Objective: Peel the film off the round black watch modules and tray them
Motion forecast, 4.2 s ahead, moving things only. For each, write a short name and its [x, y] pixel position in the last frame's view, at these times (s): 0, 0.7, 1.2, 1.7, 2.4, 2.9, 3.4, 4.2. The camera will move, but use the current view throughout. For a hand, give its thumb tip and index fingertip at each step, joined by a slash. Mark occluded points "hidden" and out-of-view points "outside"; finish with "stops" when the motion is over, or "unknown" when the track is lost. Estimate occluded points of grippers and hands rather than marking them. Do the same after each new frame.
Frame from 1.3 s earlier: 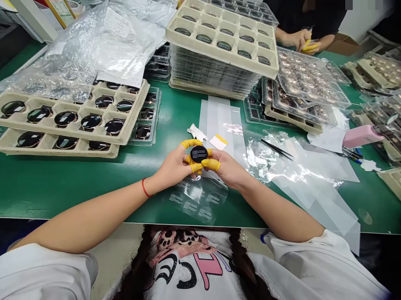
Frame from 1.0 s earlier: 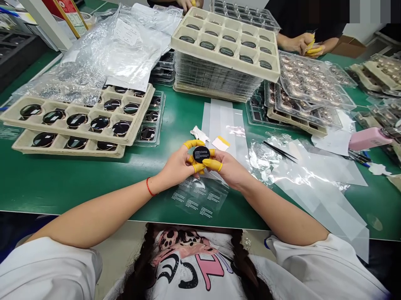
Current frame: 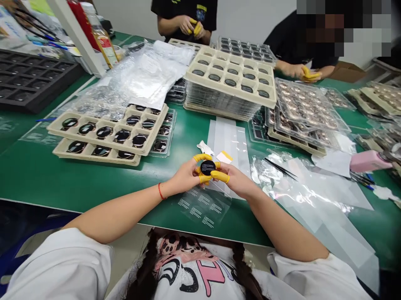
round black watch module: [207, 167] [266, 35] [235, 53] hidden hidden hidden hidden hidden
round black watch module: hidden hidden hidden [231, 42] [219, 170] [216, 176] [210, 175] [207, 180]
left hand: [214, 177]/[211, 160] [207, 168]/[207, 155] [207, 171]/[209, 159] [206, 170]/[209, 159] [214, 176]/[218, 165] [216, 177]/[216, 183] [216, 181]/[215, 159] [217, 192]/[219, 169]
right hand: [208, 174]/[207, 175] [260, 38]/[265, 33] [230, 56]/[233, 56] [231, 44]/[236, 37] [218, 172]/[222, 166] [215, 177]/[215, 174] [216, 174]/[216, 168] [211, 178]/[208, 178]

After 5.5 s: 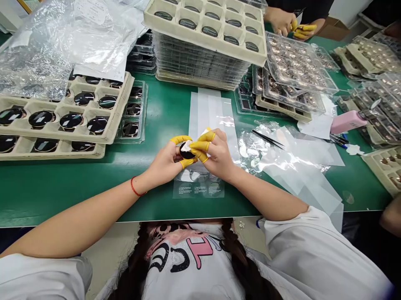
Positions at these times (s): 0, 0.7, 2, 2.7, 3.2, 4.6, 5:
round black watch module: [187, 150] [176, 135] [178, 136] [184, 142] [192, 154] stops
small white wiping cloth: [187, 146] [190, 137] stops
round clear film with white text: hidden hidden hidden [220, 124] [192, 154] stops
left hand: [195, 161]/[190, 142] [191, 146]/[177, 127] [189, 151]/[178, 124] [193, 155]/[185, 133] [198, 165]/[195, 144] stops
right hand: [191, 150]/[187, 151] [206, 143]/[207, 125] [213, 134]/[210, 126] [216, 136]/[219, 139] [193, 146]/[199, 152] stops

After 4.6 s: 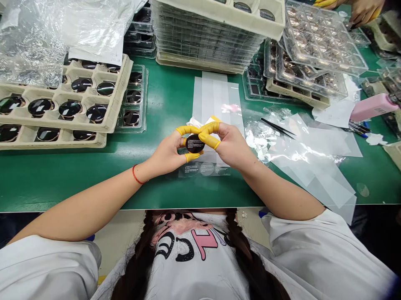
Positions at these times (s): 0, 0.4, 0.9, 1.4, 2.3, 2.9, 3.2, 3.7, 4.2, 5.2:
white scraper card with yellow edge: [213, 121] [213, 121] [213, 125] [215, 116] [194, 139] [204, 144] [203, 138] [194, 149] [195, 137] [201, 155]
right hand: [197, 135]/[201, 140] [196, 135]/[201, 138] [211, 128]/[213, 120] [215, 122]/[218, 125] [204, 140]/[194, 141] [209, 146]/[201, 144] [208, 141]/[204, 138] [205, 152]/[202, 156] [206, 141]/[201, 142] [210, 150]/[202, 154]

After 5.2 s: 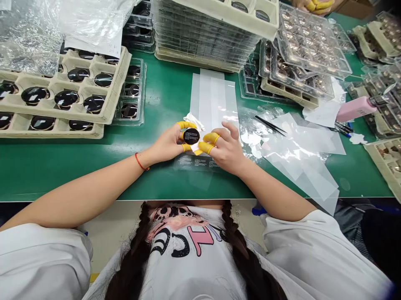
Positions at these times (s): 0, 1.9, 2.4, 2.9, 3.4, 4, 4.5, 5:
round black watch module: [191, 136] outside hidden hidden hidden hidden hidden hidden
round black watch module: hidden hidden outside [200, 131] [203, 135] [206, 135] [198, 141] [209, 143]
white scraper card with yellow edge: [197, 148] [221, 124] stops
left hand: [196, 148]/[195, 130] [189, 132]/[191, 122] [188, 127]/[190, 120] [196, 141]/[199, 125] [199, 143]/[200, 131] [199, 141]/[200, 139] [205, 155]/[200, 123] [199, 141]/[197, 122]
right hand: [206, 143]/[199, 147] outside outside [205, 137]/[201, 141] [210, 140]/[205, 139] [207, 137]/[211, 131] [197, 140]/[200, 131] [206, 144]/[203, 135]

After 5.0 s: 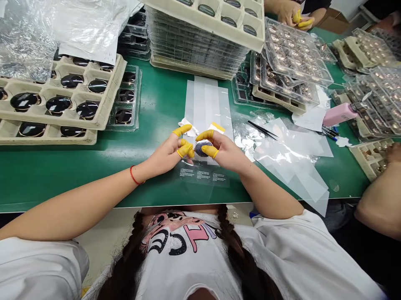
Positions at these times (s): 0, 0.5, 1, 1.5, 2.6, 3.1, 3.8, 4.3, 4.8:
round black watch module: [203, 148] [193, 151] [191, 150] [186, 145] [184, 139] [179, 132] [188, 141] stops
small white wiping cloth: [187, 126] [187, 126] [187, 126] [180, 150] [186, 127] [192, 126] stops
left hand: [193, 147]/[191, 128] [199, 162]/[199, 138] [196, 162]/[196, 141] [192, 158]/[191, 138] [194, 150]/[186, 132] [188, 144]/[179, 123] [196, 153]/[190, 132] stops
right hand: [201, 150]/[198, 141] [192, 148]/[192, 146] [211, 123]/[211, 118] [186, 154]/[180, 153] [188, 130]/[184, 129] [206, 131]/[205, 133] [194, 134]/[200, 138] [190, 137]/[194, 137] [194, 138]/[194, 137]

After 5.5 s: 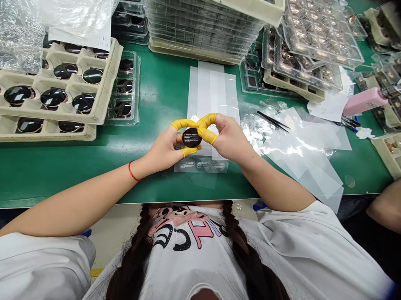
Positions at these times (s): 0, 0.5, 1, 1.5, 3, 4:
white scraper card with yellow edge: hidden hidden [223, 122] [193, 138] [198, 150] [218, 126]
right hand: [198, 131]/[200, 131] [199, 129]/[200, 129] [221, 129]/[226, 122] [195, 141]/[192, 137] [206, 148]/[197, 153] [202, 142]/[199, 146]

